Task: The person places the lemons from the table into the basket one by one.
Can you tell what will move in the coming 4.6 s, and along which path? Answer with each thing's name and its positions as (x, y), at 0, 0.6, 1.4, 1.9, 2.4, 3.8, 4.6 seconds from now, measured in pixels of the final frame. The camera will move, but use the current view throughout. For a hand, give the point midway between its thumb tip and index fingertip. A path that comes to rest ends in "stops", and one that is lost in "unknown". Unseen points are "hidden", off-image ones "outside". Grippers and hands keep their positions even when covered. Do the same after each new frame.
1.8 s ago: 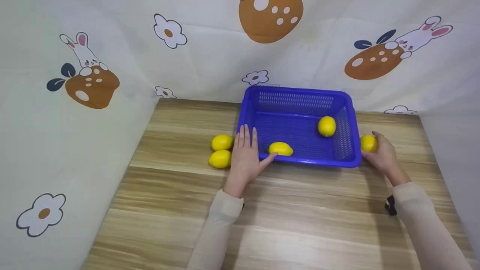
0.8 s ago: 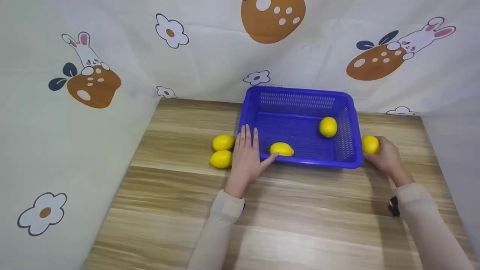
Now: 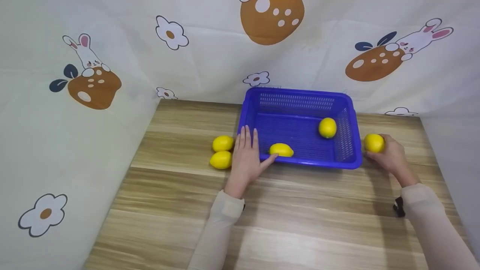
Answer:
yellow lemon: (374, 143) (380, 139) (382, 134) (383, 132) (375, 127) (363, 118) (353, 118)
right hand: (370, 146) (376, 141) (376, 137) (375, 135) (367, 129) (354, 122) (346, 122)

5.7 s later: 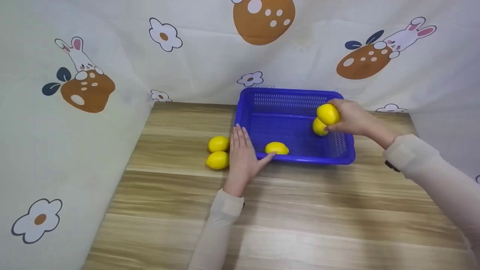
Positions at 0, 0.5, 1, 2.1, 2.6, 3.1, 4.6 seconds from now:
yellow lemon: (329, 114) (320, 112) (309, 118) (305, 152) stops
right hand: (323, 120) (316, 118) (308, 113) (319, 124) (327, 131) (329, 134) (338, 143)

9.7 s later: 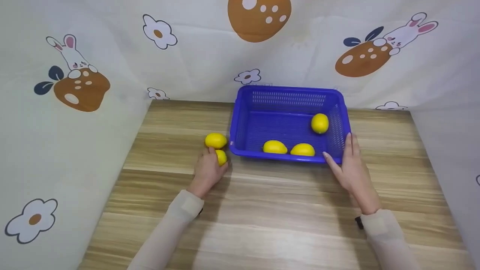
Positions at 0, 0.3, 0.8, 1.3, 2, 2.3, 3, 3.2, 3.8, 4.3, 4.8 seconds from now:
yellow lemon: (217, 157) (217, 158) (216, 159) (218, 158) (219, 157) (218, 158) (227, 153) (230, 151) (235, 147) (242, 141) (247, 134)
left hand: (217, 159) (217, 159) (216, 160) (218, 159) (218, 158) (218, 160) (227, 154) (230, 151) (236, 149) (242, 141) (247, 133)

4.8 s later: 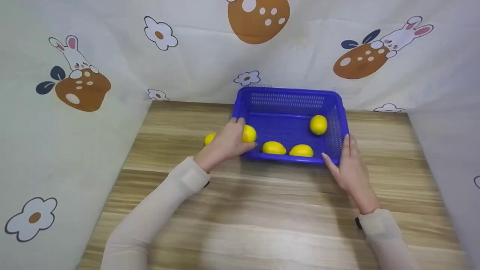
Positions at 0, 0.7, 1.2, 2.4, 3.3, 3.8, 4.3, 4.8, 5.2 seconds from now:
yellow lemon: (246, 134) (252, 123) (257, 117) (264, 106) (272, 109) (263, 114) (255, 118) stops
left hand: (246, 133) (251, 121) (257, 116) (264, 109) (276, 91) (274, 92) (271, 96) (267, 101) unknown

